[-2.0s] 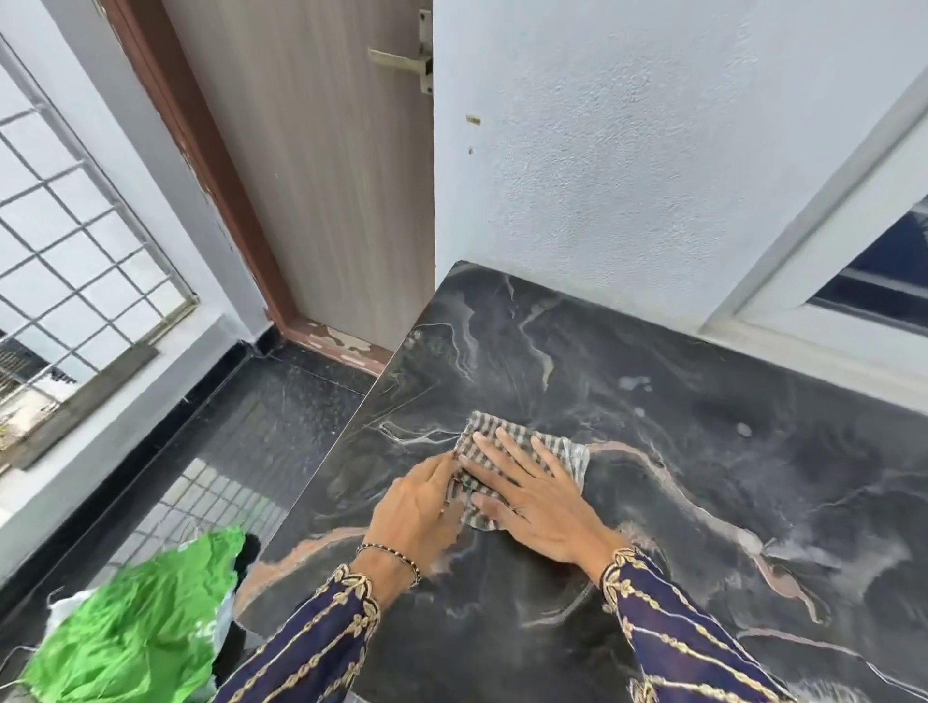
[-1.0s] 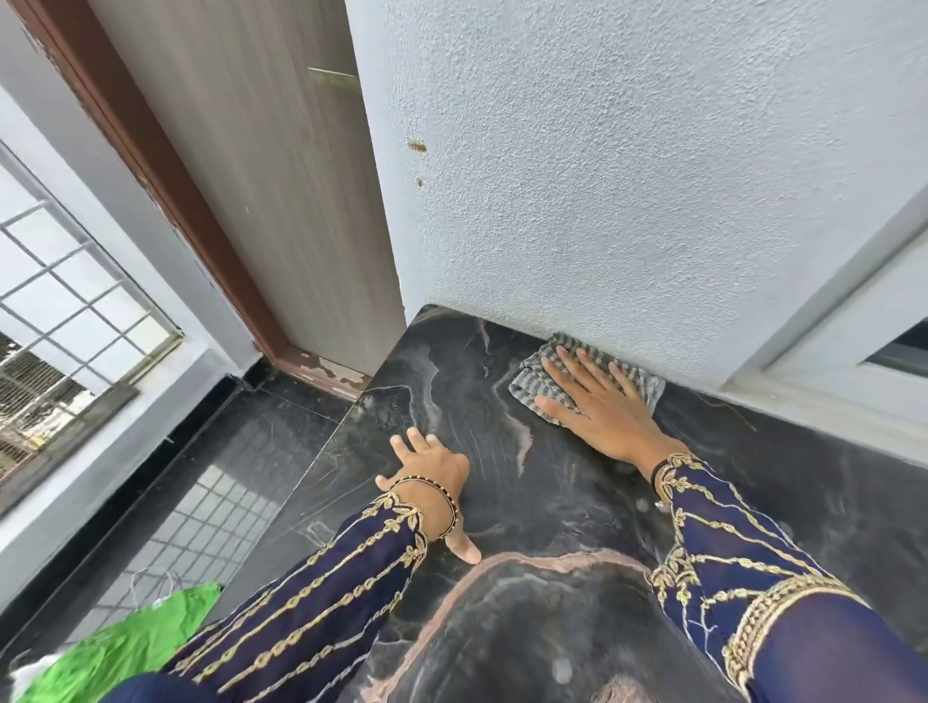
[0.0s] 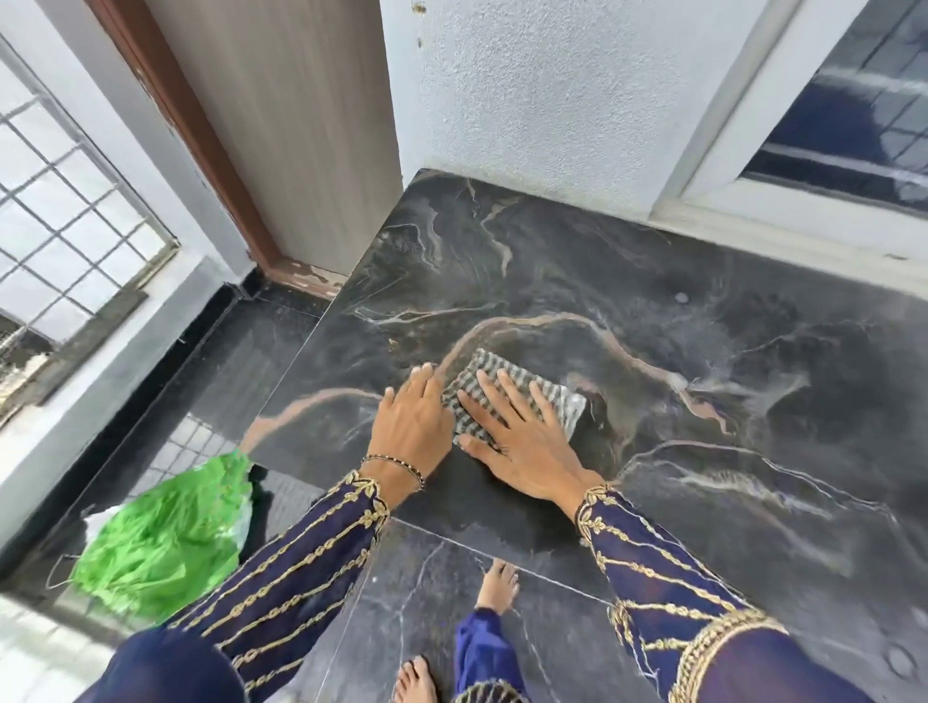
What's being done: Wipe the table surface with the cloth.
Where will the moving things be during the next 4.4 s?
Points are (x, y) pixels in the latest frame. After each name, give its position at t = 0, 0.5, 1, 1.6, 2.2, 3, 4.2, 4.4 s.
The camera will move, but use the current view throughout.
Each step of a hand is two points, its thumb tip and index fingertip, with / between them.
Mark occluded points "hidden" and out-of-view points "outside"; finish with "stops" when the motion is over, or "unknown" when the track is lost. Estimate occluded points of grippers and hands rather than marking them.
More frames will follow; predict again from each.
checkered cloth: (510, 406) (523, 528) (584, 418) (607, 254) (637, 237) (655, 333) (684, 569) (702, 519)
left hand: (443, 406)/(438, 367) (472, 456)/(467, 438) (542, 406)/(532, 371) (579, 339)/(539, 254) (566, 336)/(533, 260) (586, 341)/(564, 296) (602, 540)/(595, 509) (625, 507)/(619, 483)
right hand: (466, 437)/(464, 389) (492, 572)/(471, 518) (552, 440)/(534, 404) (581, 267)/(570, 241) (612, 245)/(603, 221) (618, 349)/(611, 315) (644, 601)/(625, 543) (662, 545)/(643, 493)

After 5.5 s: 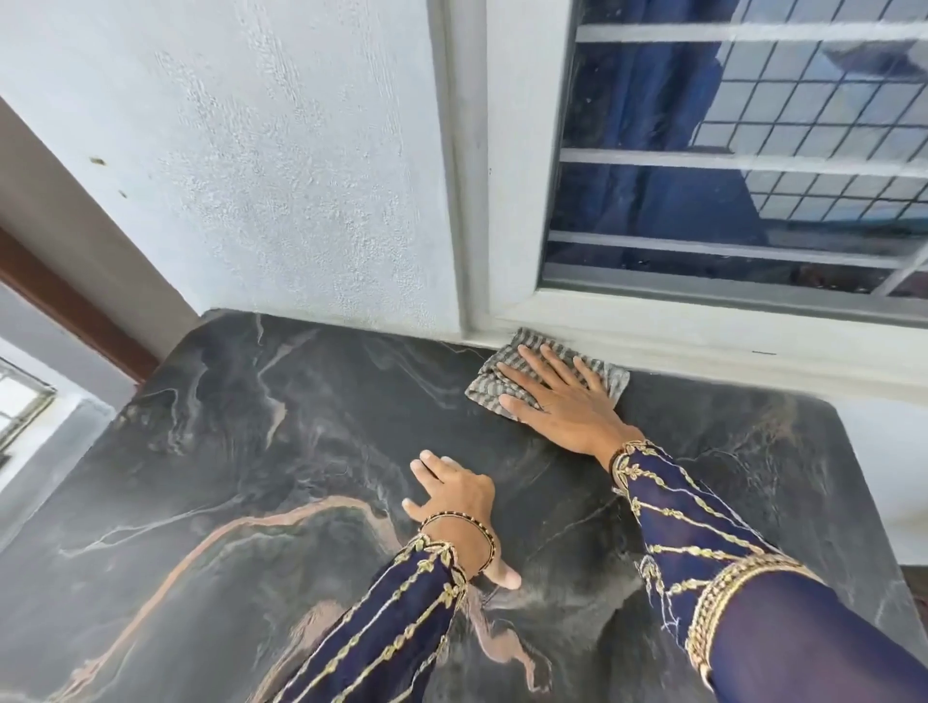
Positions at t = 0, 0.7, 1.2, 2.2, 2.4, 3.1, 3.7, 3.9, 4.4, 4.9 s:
checkered cloth: (545, 377) (649, 411) (627, 563) outside outside (724, 583) (694, 420) (696, 414) (776, 421) (817, 536)
left hand: (505, 574)/(442, 464) (503, 582)/(445, 473) (519, 592)/(479, 522) outside outside (737, 625)/(677, 550) (708, 629)/(614, 465) (710, 631)/(618, 468) (705, 628)/(613, 466) (713, 619)/(637, 489)
right hand: (506, 399)/(501, 361) (606, 427)/(606, 384) (576, 616)/(576, 546) outside outside (720, 646)/(680, 575) (691, 439)/(670, 398) (694, 434)/(674, 393) (772, 433)/(764, 392) (814, 563)/(825, 510)

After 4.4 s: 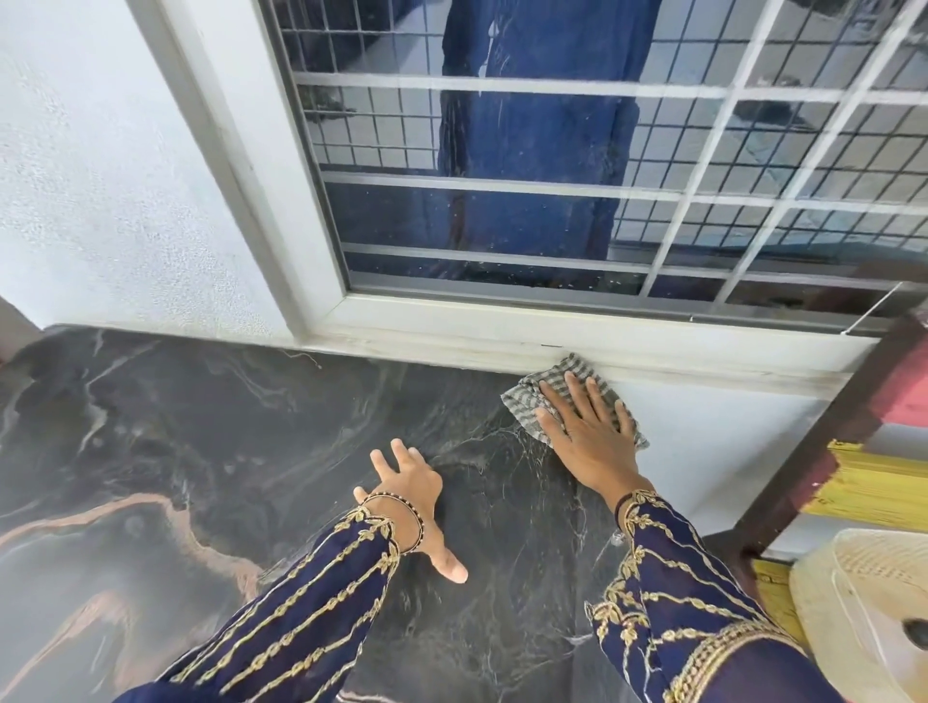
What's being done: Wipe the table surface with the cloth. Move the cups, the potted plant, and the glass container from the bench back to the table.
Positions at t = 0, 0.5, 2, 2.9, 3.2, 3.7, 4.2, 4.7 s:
checkered cloth: (571, 406) (587, 492) outside outside outside outside stops
left hand: (459, 581)/(411, 449) (462, 571)/(418, 466) outside outside outside outside outside outside
right hand: (542, 412)/(544, 378) (550, 516)/(567, 471) outside outside outside outside outside outside

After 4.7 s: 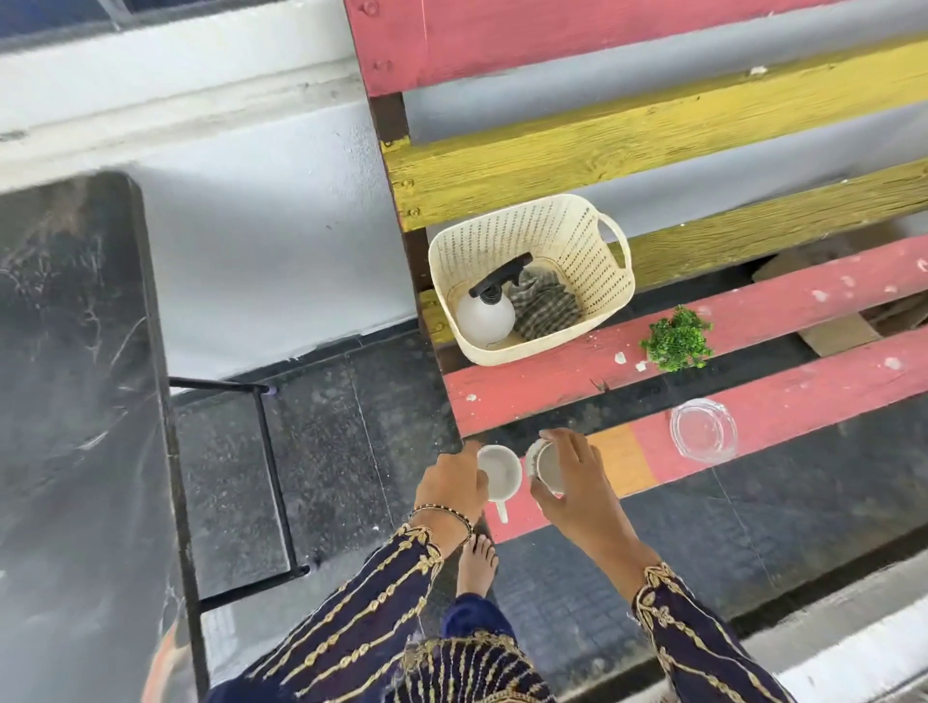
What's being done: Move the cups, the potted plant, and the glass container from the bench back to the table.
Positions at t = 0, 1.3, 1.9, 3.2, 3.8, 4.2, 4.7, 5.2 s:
white cup: (494, 474) outside outside hidden hidden hidden hidden hidden
white cup: (548, 465) outside outside outside stops
small green potted plant: (677, 341) (677, 341) (677, 341) (677, 341) (677, 341) (684, 342) (617, 395) (319, 490)
clear glass container: (703, 431) (703, 431) (703, 431) (703, 431) (703, 431) (697, 423) (662, 437) (381, 518)
left hand: (476, 468)/(476, 443) outside outside (213, 536)/(242, 497) (645, 381)/(666, 344) (684, 338)/(697, 329) (607, 383)/(634, 366) (253, 513)/(294, 461)
right hand: (532, 482)/(542, 436) outside outside (289, 548)/(324, 504) (667, 450)/(702, 407) (667, 446)/(699, 396) (631, 463)/(658, 402) (352, 571)/(375, 445)

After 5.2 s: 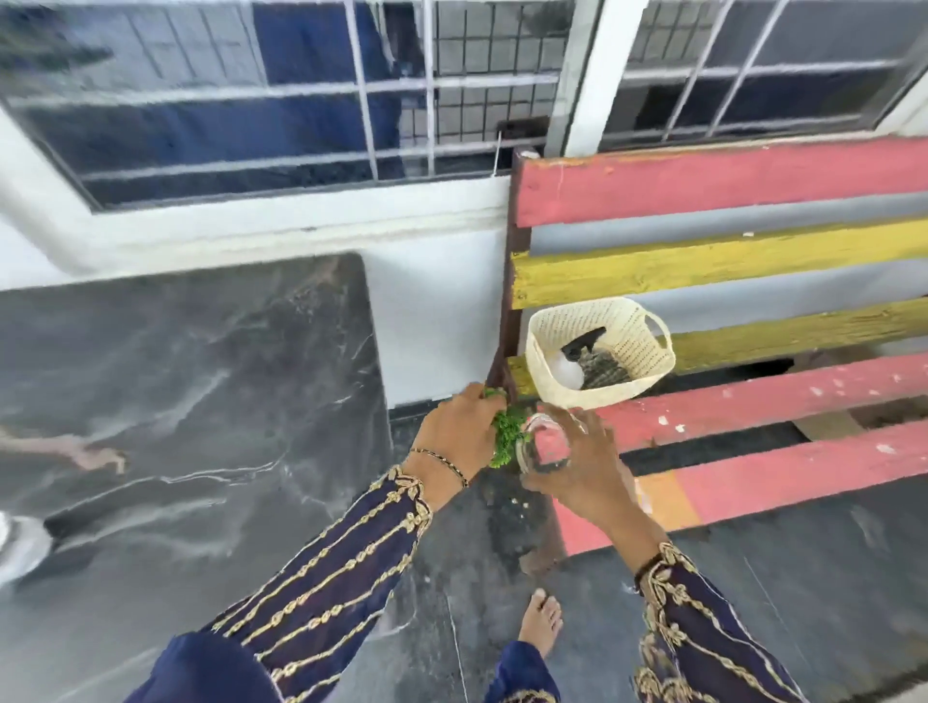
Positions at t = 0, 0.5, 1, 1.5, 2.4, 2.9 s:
small green potted plant: (500, 432) (197, 418) (78, 353) outside outside outside
clear glass container: (547, 444) (251, 450) (179, 361) (183, 295) (168, 298) (168, 298)
left hand: (486, 422)/(503, 401) (148, 413)/(176, 382) (29, 343)/(50, 320) outside outside outside
right hand: (521, 482)/(537, 408) (239, 493)/(249, 389) (177, 400)/(183, 331) (182, 328)/(197, 275) (13, 342)/(50, 306) outside

